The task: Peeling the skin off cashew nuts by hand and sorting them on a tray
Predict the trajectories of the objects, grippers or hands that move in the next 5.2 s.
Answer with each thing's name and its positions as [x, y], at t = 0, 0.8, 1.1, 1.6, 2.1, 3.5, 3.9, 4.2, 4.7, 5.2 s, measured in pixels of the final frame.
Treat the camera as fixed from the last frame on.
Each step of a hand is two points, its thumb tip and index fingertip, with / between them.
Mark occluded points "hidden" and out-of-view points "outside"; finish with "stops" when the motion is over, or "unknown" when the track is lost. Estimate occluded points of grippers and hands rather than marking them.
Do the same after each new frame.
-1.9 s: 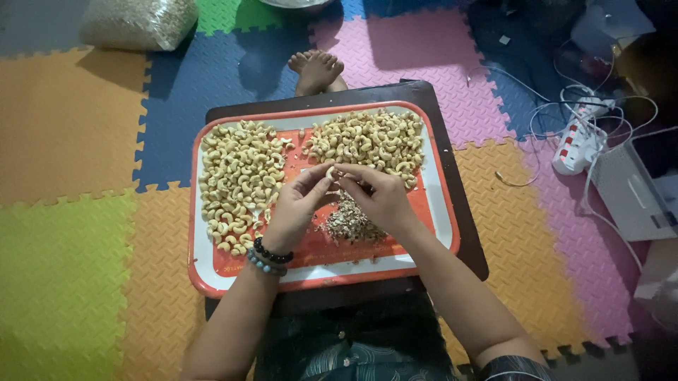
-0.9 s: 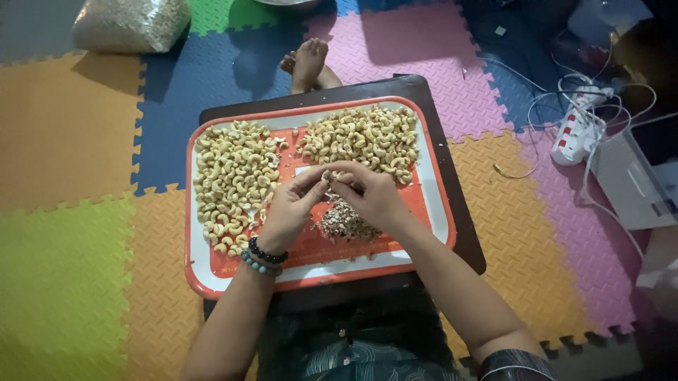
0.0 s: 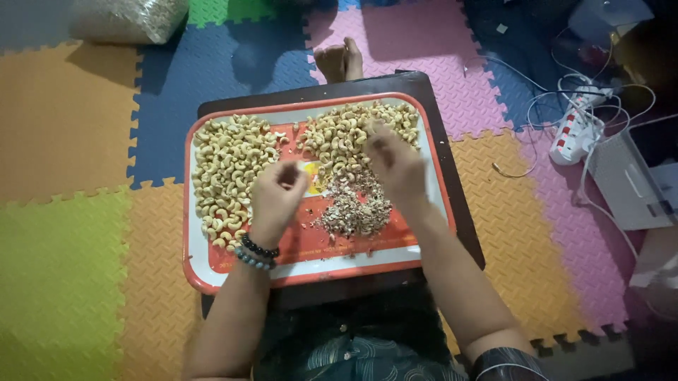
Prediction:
left hand: [305, 174]/[300, 165] [318, 173]/[324, 162] [309, 167]/[310, 154] [316, 169]/[316, 157] [321, 172]/[317, 159] [328, 180]/[315, 168] [301, 168]/[294, 162] [291, 160]/[286, 156] [330, 181]/[330, 170] [330, 178]/[329, 176]
right hand: [362, 143]/[361, 137] [325, 175]/[319, 151] [335, 169]/[321, 152] [330, 172]/[321, 157] [333, 168]/[323, 160] [331, 175]/[321, 164] [363, 145]/[359, 133] [384, 151]/[381, 115] [332, 190]/[333, 147] [328, 187]/[326, 149]

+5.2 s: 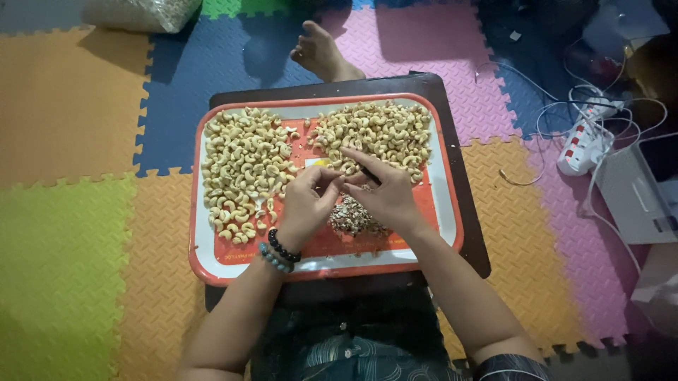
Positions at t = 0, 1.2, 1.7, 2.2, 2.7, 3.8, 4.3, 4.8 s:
cashew nut: [341, 179] [338, 171] [335, 176] [330, 167] [341, 180] [334, 167] stops
left hand: [341, 178]/[340, 175] [332, 169]/[335, 161] [324, 166]/[331, 162] [333, 175]/[327, 153] [347, 187]/[340, 166] [331, 175]/[329, 155] stops
right hand: [339, 186]/[339, 148] [341, 182]/[343, 173] [342, 179]/[346, 162] [345, 177]/[336, 164] [340, 182]/[343, 152] [339, 180]/[337, 156] stops

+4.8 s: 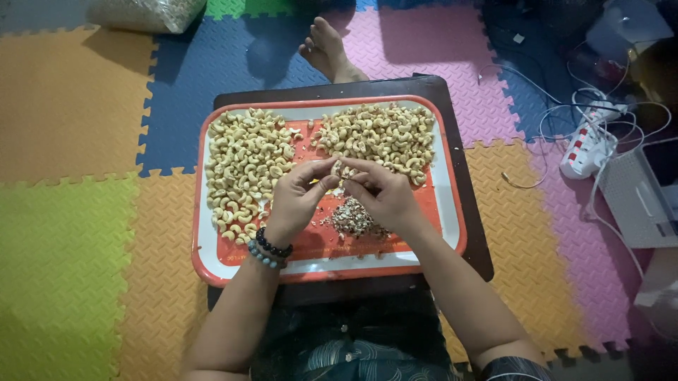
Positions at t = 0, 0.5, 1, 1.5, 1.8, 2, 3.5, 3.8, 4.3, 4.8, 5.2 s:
small black-handled peeling knife: [368, 186] [366, 184] [366, 186] [367, 186] [365, 186] [367, 185] [377, 176] [376, 172] [367, 184] stops
cashew nut: [336, 169] [338, 170] [335, 172] [334, 172] [335, 174] [336, 175] [347, 184] [338, 178] [332, 166] stops
left hand: [335, 176]/[335, 157] [339, 178]/[338, 159] [338, 179]/[335, 159] [338, 181]/[336, 161] [340, 182]/[337, 162] [341, 182]/[337, 165] [342, 181]/[343, 176] [331, 172]/[335, 167] [332, 174]/[328, 159] stops
right hand: [346, 181]/[342, 160] [349, 173]/[342, 161] [343, 181]/[337, 161] [345, 185]/[339, 164] [340, 183]/[337, 164] [347, 178]/[339, 168] [345, 187]/[353, 147] [356, 170]/[355, 142] [347, 181]/[338, 164] [343, 181]/[335, 170] [344, 174]/[337, 167]

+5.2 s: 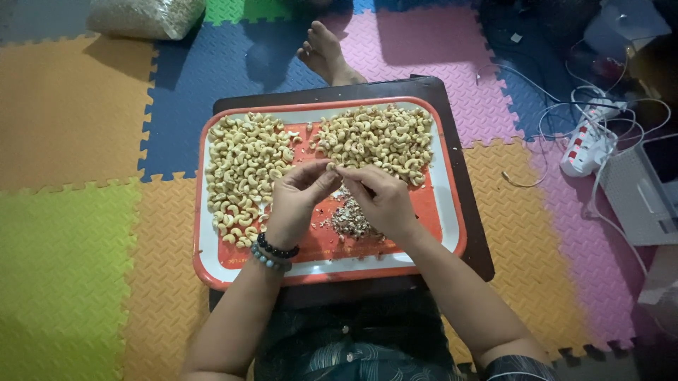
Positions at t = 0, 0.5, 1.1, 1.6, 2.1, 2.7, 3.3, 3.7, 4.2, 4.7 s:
small black-handled peeling knife: [367, 188] [371, 183] [369, 185] [374, 188] [369, 187] [381, 179] [372, 188] stops
left hand: [331, 172]/[329, 162] [329, 168]/[328, 156] [337, 179]/[334, 159] [341, 181]/[336, 166] [342, 184]/[337, 165] [339, 178]/[338, 161] [336, 179]/[336, 161] [337, 180]/[337, 162] [335, 179]/[338, 165] [337, 179]/[343, 167]
right hand: [344, 176]/[337, 169] [355, 175]/[347, 164] [348, 182]/[344, 161] [351, 175]/[339, 167] [346, 181]/[341, 162] [361, 170]/[353, 155] [349, 180]/[345, 163] [352, 174]/[344, 163] [350, 174]/[344, 168] [351, 176]/[346, 168]

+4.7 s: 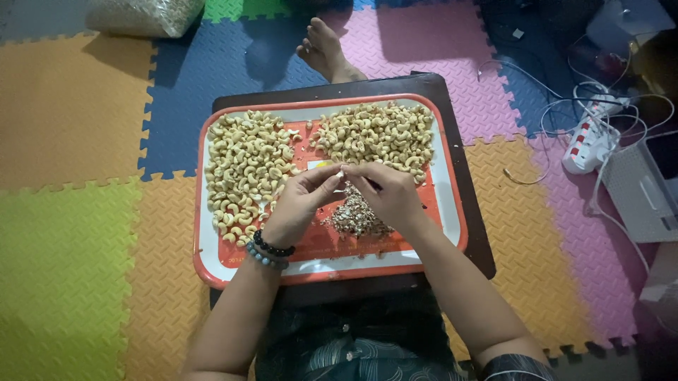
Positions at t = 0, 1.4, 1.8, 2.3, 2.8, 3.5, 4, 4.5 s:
left hand: [336, 177]/[341, 165] [326, 169]/[338, 160] [327, 167]/[336, 159] [333, 173]/[333, 155] [335, 173]/[337, 159] stops

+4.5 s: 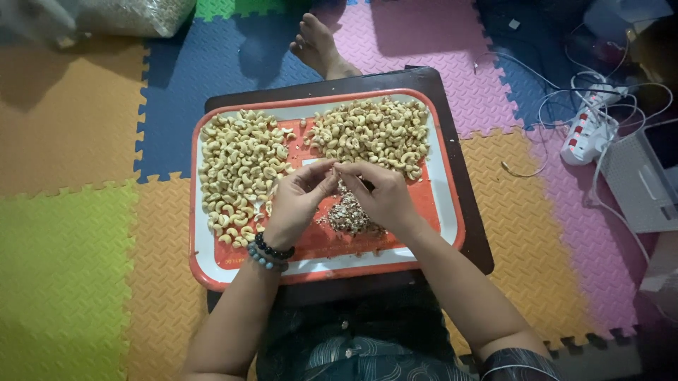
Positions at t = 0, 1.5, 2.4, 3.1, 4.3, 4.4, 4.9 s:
left hand: [337, 177]/[335, 160] [334, 177]/[336, 160] [335, 173]/[334, 161] [338, 176]/[334, 168] [328, 173]/[327, 154] [326, 172]/[326, 155] [325, 170]/[321, 154]

